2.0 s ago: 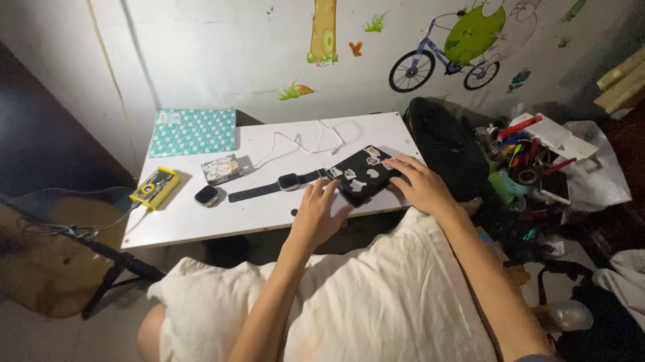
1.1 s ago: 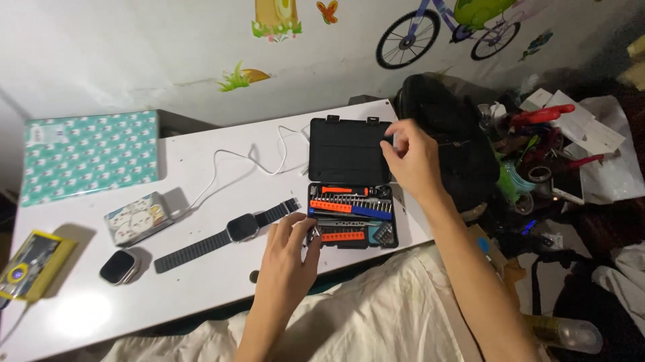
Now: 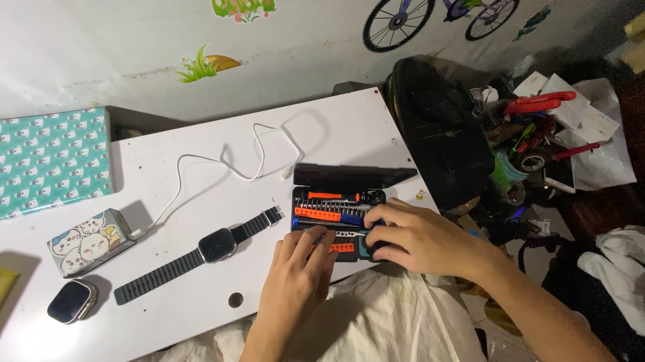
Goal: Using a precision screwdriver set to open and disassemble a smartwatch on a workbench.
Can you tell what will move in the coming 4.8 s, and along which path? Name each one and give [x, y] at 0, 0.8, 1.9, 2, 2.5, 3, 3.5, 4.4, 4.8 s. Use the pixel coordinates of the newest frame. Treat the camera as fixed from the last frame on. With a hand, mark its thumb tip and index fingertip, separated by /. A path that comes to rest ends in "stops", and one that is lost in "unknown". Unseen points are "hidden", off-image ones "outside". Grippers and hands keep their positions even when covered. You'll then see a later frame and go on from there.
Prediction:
black screwdriver case with stickers: [341, 211] [339, 220] [340, 220] [340, 223] [333, 231] stops
teal-handled metal pry tool: [365, 246] [362, 245] [369, 255] [371, 252] outside [334, 299] [237, 329] [298, 308] [293, 308]
dark smartwatch with black strap: [217, 245] [217, 245] [217, 245] [217, 245] [212, 245] [85, 302] outside [208, 328] [217, 328]
black strap half with buckle: [257, 223] [257, 223] [257, 223] [257, 223] [257, 223] [100, 218] [177, 307] [203, 285] [211, 289]
left hand: [333, 255]/[332, 234] [334, 253]/[307, 195] [331, 241]/[308, 189] [329, 244]/[307, 194] [229, 258]/[212, 228] [52, 291]/[113, 246] [168, 356]/[222, 336] [187, 314]/[235, 304] [191, 319]/[240, 303]
right hand: [373, 254]/[374, 245] [381, 246]/[367, 251] [373, 251]/[370, 250] [371, 249]/[369, 248] outside/[343, 353] [302, 286]/[318, 261] [238, 337]/[241, 304] [307, 301]/[323, 290] [293, 305]/[320, 292]

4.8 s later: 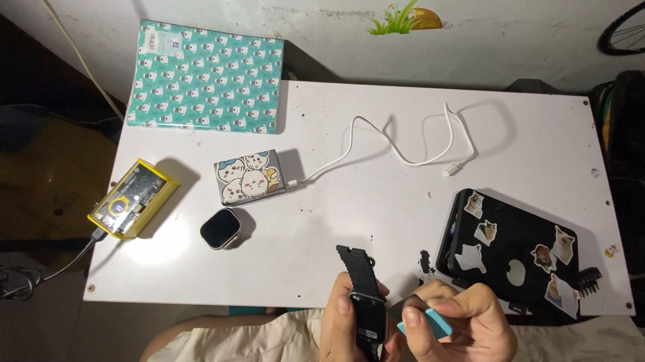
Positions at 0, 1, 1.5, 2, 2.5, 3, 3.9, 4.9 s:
teal-handled metal pry tool: [422, 319] [401, 301] [393, 288] [392, 289] [398, 296] [396, 293] [390, 289] [389, 293]
dark smartwatch with black strap: [369, 318] [353, 306] [346, 300] [347, 298] [351, 298] [352, 298] [347, 290] [346, 286]
black strap half with buckle: [358, 269] [337, 259] [330, 252] [332, 245] [335, 252] [342, 255] [340, 235] [334, 228]
left hand: [340, 296]/[385, 297] [323, 294]/[367, 284] [317, 292]/[359, 277] [318, 282]/[359, 275] [322, 290]/[361, 274] [328, 295]/[358, 269] [320, 271]/[357, 273] [320, 269]/[353, 264]
right hand: [419, 314]/[457, 315] [385, 295]/[412, 301] [375, 291]/[393, 276] [376, 282]/[389, 296] [381, 289]/[396, 302] [381, 288]/[404, 307] [377, 280]/[397, 292] [377, 283]/[402, 304]

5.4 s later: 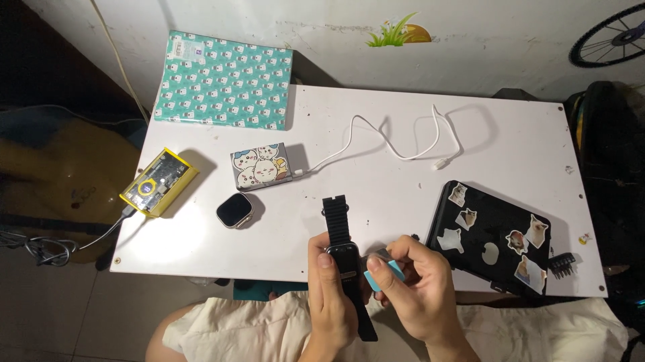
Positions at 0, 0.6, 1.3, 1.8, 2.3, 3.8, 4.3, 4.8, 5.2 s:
teal-handled metal pry tool: [383, 270] [378, 274] [378, 274] [380, 275] [392, 271] [405, 275] [403, 265] [399, 264] [394, 260]
dark smartwatch with black strap: [344, 262] [340, 261] [345, 262] [347, 264] [353, 253] [364, 260] stops
black strap half with buckle: [336, 219] [334, 217] [343, 212] [344, 214] [353, 213] [350, 220] [356, 221] [353, 223] [349, 219]
left hand: [322, 256]/[348, 246] [316, 251]/[346, 247] [322, 246]/[352, 250] [324, 248]/[354, 250] [352, 255]/[355, 222] [367, 267]/[373, 245] [369, 265]/[372, 244] [368, 263]/[370, 240] [367, 265]/[371, 246]
right hand: [371, 261]/[392, 279] [366, 262]/[388, 277] [367, 261]/[385, 265] [367, 261]/[378, 268] [379, 258]/[395, 277] [396, 261]/[416, 283] [391, 252]/[412, 273] [391, 252]/[406, 271] [387, 245]/[399, 257]

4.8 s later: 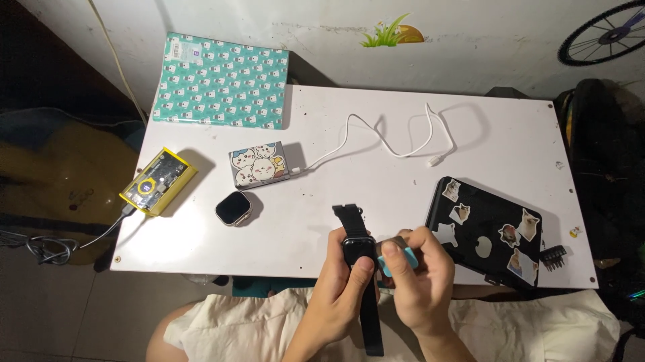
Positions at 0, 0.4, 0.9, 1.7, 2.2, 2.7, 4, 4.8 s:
teal-handled metal pry tool: [396, 257] [391, 255] [391, 259] [390, 291] [391, 292] [403, 281] [375, 231] [375, 231]
dark smartwatch with black strap: [360, 252] [358, 253] [363, 254] [356, 272] [359, 275] [357, 265] [351, 267] outside
black strap half with buckle: [351, 219] [347, 215] [342, 223] [321, 257] [324, 261] [363, 233] [396, 254] [452, 211]
left hand: [365, 257]/[367, 236] [365, 259]/[369, 242] [369, 261]/[373, 235] [370, 295]/[380, 244] [369, 295]/[383, 250] [366, 274]/[373, 246] [363, 270]/[366, 261] [64, 348]/[87, 308]
right hand: [388, 246]/[403, 265] [384, 240]/[396, 252] [384, 242]/[398, 257] [376, 282]/[394, 302] [376, 285]/[401, 303] [391, 269]/[409, 287] [373, 258]/[372, 254] [424, 202]/[422, 190]

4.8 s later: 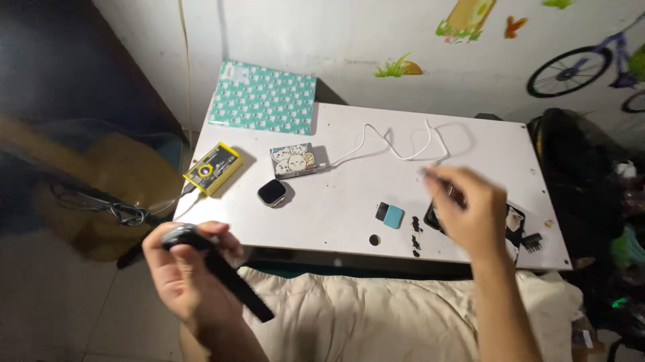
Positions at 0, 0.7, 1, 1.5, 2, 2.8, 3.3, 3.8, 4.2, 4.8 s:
dark smartwatch with black strap: [182, 238] [328, 197] [332, 199] [338, 199] stops
black strap half with buckle: [447, 187] [459, 156] [438, 174] [433, 210] [435, 243] [438, 235] [441, 239] [439, 243] [459, 285] outside
silver strapless smartwatch body: [272, 192] [272, 192] [272, 192] [270, 191] [368, 240] [386, 255] [386, 255] [385, 259] [398, 285] [406, 323]
left hand: [179, 249]/[183, 235] [338, 195]/[326, 181] [339, 193]/[322, 179] [288, 199]/[266, 180] [387, 256]/[382, 210] [417, 271]/[405, 227] [414, 270]/[400, 227] [405, 267]/[398, 237] [408, 296]/[382, 287] [408, 334]/[388, 338]
right hand: [426, 181]/[424, 172] [445, 156]/[441, 155] [415, 177]/[407, 190] [409, 216]/[399, 208] [407, 253]/[401, 245] [408, 245]/[408, 238] [411, 246]/[409, 242] [406, 248]/[408, 243] [425, 292]/[429, 272] [471, 359]/[452, 334]

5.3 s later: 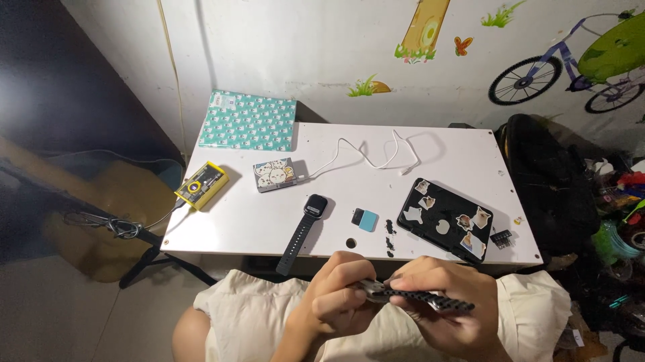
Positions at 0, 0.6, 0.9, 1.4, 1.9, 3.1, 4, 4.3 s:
black strap half with buckle: [430, 299] [427, 265] [427, 261] [426, 267] [424, 273] [411, 264] [402, 251] [387, 259]
silver strapless smartwatch body: [369, 291] [381, 285] [378, 281] [371, 286] [369, 297] [315, 260] [349, 259] [347, 265]
left hand: [384, 294]/[350, 299] [393, 300]/[365, 280] [392, 296]/[361, 278] [388, 303]/[357, 277] [383, 304]/[368, 292] [324, 278]/[310, 247] [360, 275]/[344, 245] [369, 266]/[373, 244]
right hand: [391, 301]/[395, 289] [398, 273]/[403, 275] [397, 269]/[403, 273] [395, 273]/[405, 284] [391, 275]/[404, 281] [385, 266]/[392, 289] [386, 256]/[398, 286] [392, 249]/[413, 293]

